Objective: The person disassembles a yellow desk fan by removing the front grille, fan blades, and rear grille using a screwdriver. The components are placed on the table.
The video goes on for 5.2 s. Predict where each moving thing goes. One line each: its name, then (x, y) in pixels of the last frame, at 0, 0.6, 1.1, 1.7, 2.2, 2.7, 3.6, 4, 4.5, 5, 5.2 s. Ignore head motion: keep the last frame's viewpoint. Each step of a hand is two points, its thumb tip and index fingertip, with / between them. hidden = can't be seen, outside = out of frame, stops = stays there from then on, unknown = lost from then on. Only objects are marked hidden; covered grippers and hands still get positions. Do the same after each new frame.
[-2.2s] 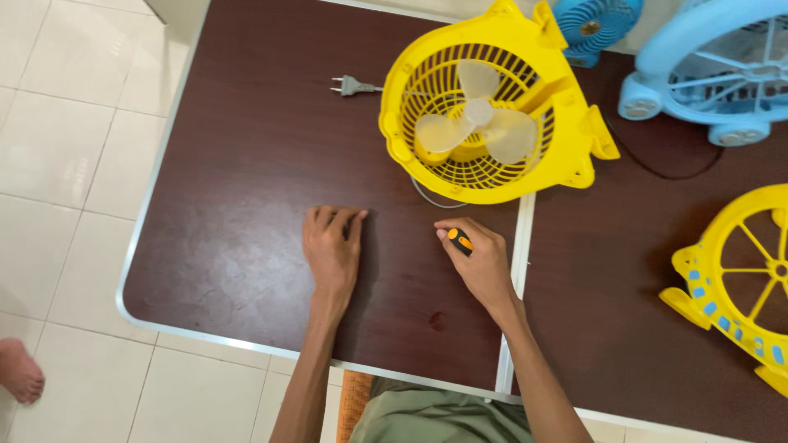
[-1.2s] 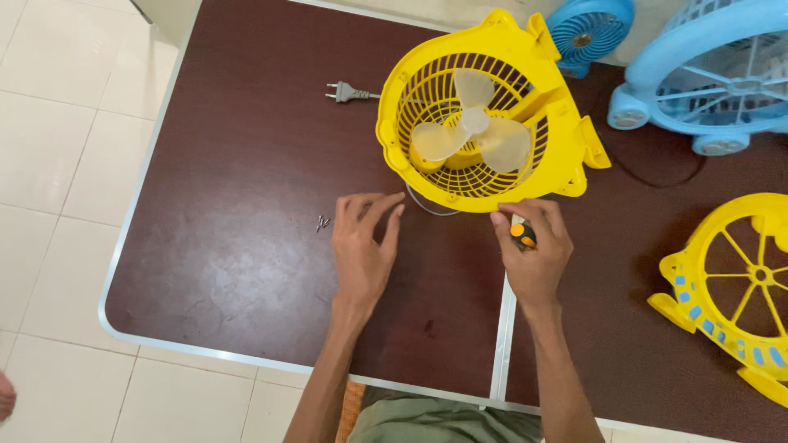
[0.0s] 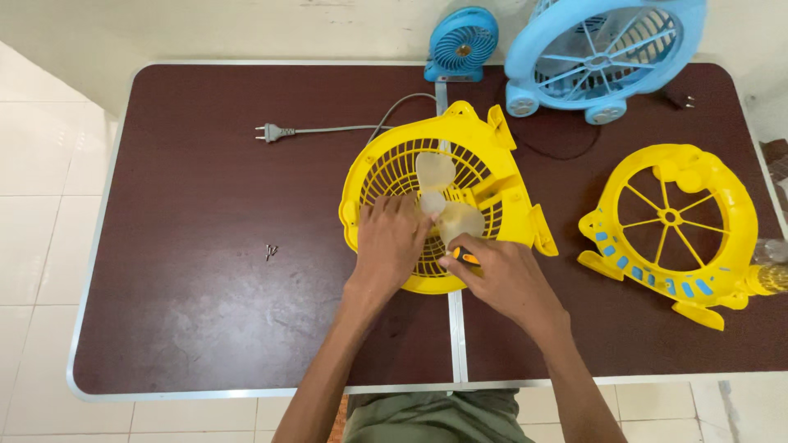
translucent three-blade fan propeller: (432, 204) (431, 202) (430, 210) (429, 213) (427, 212) (424, 214) (423, 205) (407, 192) (323, 220) (231, 251) (216, 263)
black and orange screwdriver: (467, 257) (465, 188) hidden hidden hidden hidden hidden hidden (387, 200) (337, 234) (325, 238)
left hand: (433, 217)/(415, 199) (436, 200)/(420, 200) (432, 199)/(416, 209) (432, 211)/(416, 215) (428, 209)/(415, 212) (434, 213)/(413, 217) (442, 192)/(426, 202) (429, 175)/(412, 184) (334, 233)/(287, 188) (236, 263)/(184, 230) (221, 273)/(170, 245)
right hand: (443, 263)/(457, 252) (455, 188)/(462, 190) (435, 193)/(444, 204) (424, 197)/(444, 223) (420, 197)/(439, 218) (423, 200)/(435, 215) (428, 182)/(430, 211) (425, 166)/(431, 195) (348, 206)/(353, 200) (248, 237)/(251, 233) (245, 241)/(245, 236)

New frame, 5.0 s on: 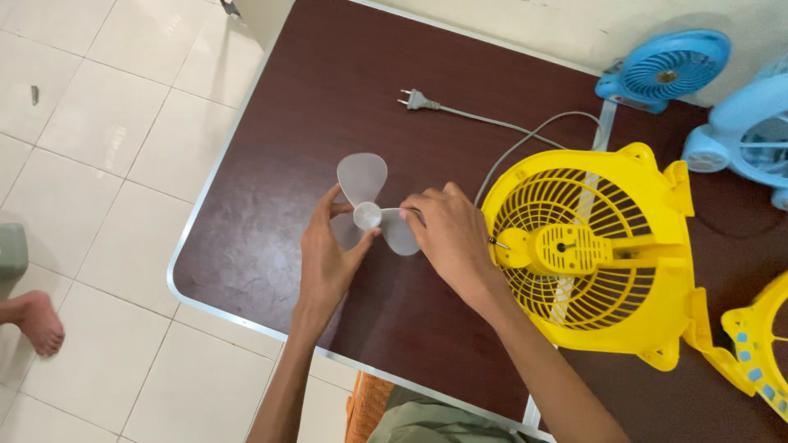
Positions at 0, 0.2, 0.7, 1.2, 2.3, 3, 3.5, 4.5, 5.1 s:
yellow fan body with rear grille: (586, 252) (586, 252) (586, 252) (586, 252) (590, 253) (577, 270) (578, 267) (579, 266) (582, 273)
translucent three-blade fan propeller: (367, 215) (345, 220) (340, 224) (348, 223) stops
black and orange screwdriver: (495, 242) (474, 239) (457, 231) (429, 191) (712, 244) (707, 267) (712, 263) (631, 246) (624, 246)
left hand: (380, 234)/(343, 185) (355, 236)/(319, 193) (344, 237)/(319, 202) (371, 224)/(360, 194) (601, 288)/(622, 218) (583, 304)/(605, 246) (569, 307)/(593, 229) (562, 299)/(574, 244) (578, 300)/(583, 238)
right hand: (403, 213)/(404, 209) (391, 214)/(390, 207) (384, 215)/(384, 214) (392, 176)/(393, 167) (704, 214)/(676, 224) (686, 234)/(672, 248) (687, 233)/(676, 241) (604, 253)/(616, 217) (601, 254)/(622, 230)

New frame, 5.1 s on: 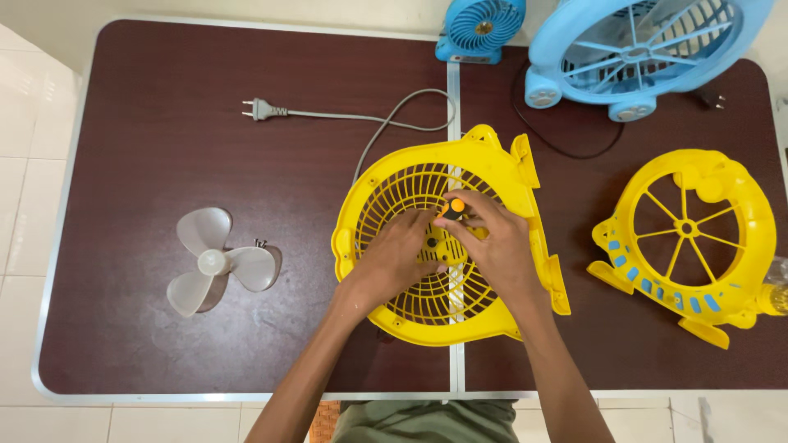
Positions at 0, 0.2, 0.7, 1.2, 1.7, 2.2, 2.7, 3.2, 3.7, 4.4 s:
black and orange screwdriver: (454, 209) (480, 203) (495, 207) (489, 215) stops
left hand: (443, 268)/(432, 207) (440, 269)/(434, 211) (460, 264)/(458, 210) (469, 263)/(463, 214) (469, 264)/(463, 215) (470, 264)/(465, 217) (469, 265)/(465, 215) (494, 222)/(506, 201) (505, 223)/(503, 197) (497, 218)/(502, 199)
right hand: (437, 223)/(449, 194) (461, 210)/(474, 183) (480, 221)/(491, 190) (489, 230)/(482, 198) (492, 223)/(485, 205) (494, 223)/(509, 192) (489, 227)/(492, 209) (492, 224)/(507, 210) (491, 230)/(509, 207) (489, 231)/(511, 207)

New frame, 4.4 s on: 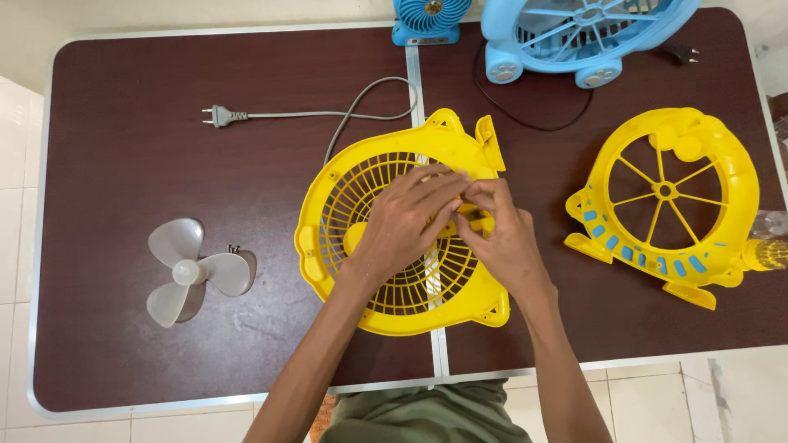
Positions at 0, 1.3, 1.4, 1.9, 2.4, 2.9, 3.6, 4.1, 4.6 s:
black and orange screwdriver: (457, 202) (459, 203) (456, 203) (457, 209) (457, 205) (474, 199) (462, 204) (457, 219) (460, 219)
left hand: (458, 203)/(461, 184) (461, 213)/(461, 189) (463, 213)/(456, 191) (456, 214)/(464, 193) (457, 210)/(463, 192) (471, 213)/(461, 189) (470, 220)/(461, 193) (471, 234)/(451, 208) (469, 232)/(452, 208)
right hand: (456, 217)/(475, 191) (458, 219)/(461, 192) (457, 224)/(461, 189) (455, 220)/(466, 171) (459, 219)/(468, 174) (463, 212)/(475, 179) (463, 224)/(474, 189) (463, 232)/(475, 196) (462, 238)/(478, 197)

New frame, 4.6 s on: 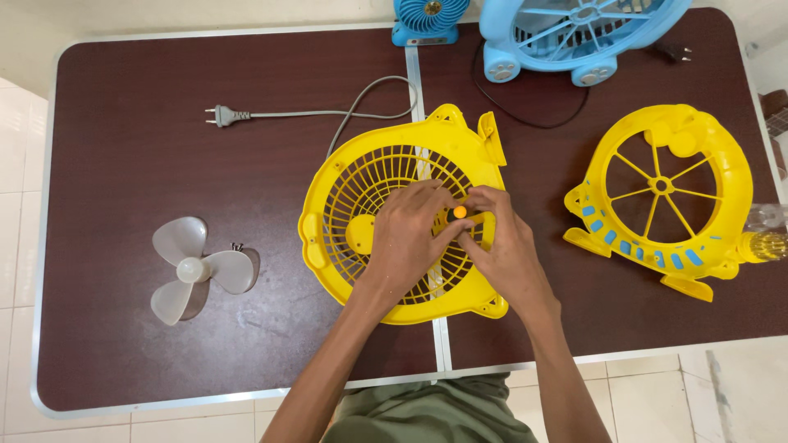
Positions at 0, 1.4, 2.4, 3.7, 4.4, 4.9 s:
black and orange screwdriver: (458, 214) (465, 215) (462, 218) (371, 204) (363, 216) (367, 217)
left hand: (468, 227)/(450, 203) (478, 234)/(465, 204) (473, 229)/(462, 206) (368, 217)/(362, 195) (380, 223)/(353, 208) (382, 226)/(363, 205)
right hand: (461, 232)/(475, 191) (469, 234)/(474, 189) (458, 237)/(471, 188) (372, 221)/(376, 193) (368, 232)/(377, 202) (369, 238)/(372, 202)

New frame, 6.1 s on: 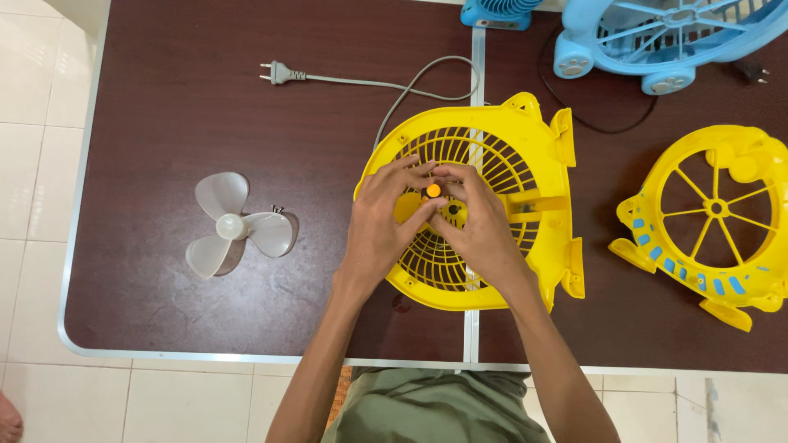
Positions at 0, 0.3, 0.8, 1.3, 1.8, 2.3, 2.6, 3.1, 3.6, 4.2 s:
black and orange screwdriver: (432, 192) (430, 190) (426, 191) (427, 194) (426, 186) (422, 191) (425, 196) (419, 204) (415, 210) (411, 209)
left hand: (441, 204)/(427, 184) (437, 202)/(428, 175) (438, 204)/(424, 176) (436, 203)/(415, 188) (432, 197)/(425, 171) (433, 200)/(419, 171) (440, 206)/(421, 183) (423, 215)/(423, 184) (418, 223)/(416, 196) (417, 219)/(416, 195)
right hand: (427, 214)/(439, 174) (430, 204)/(437, 166) (430, 212)/(434, 164) (425, 218)/(427, 164) (430, 204)/(435, 162) (429, 209)/(433, 169) (425, 215)/(428, 172) (421, 226)/(430, 179) (414, 230)/(417, 184) (416, 228)/(423, 179)

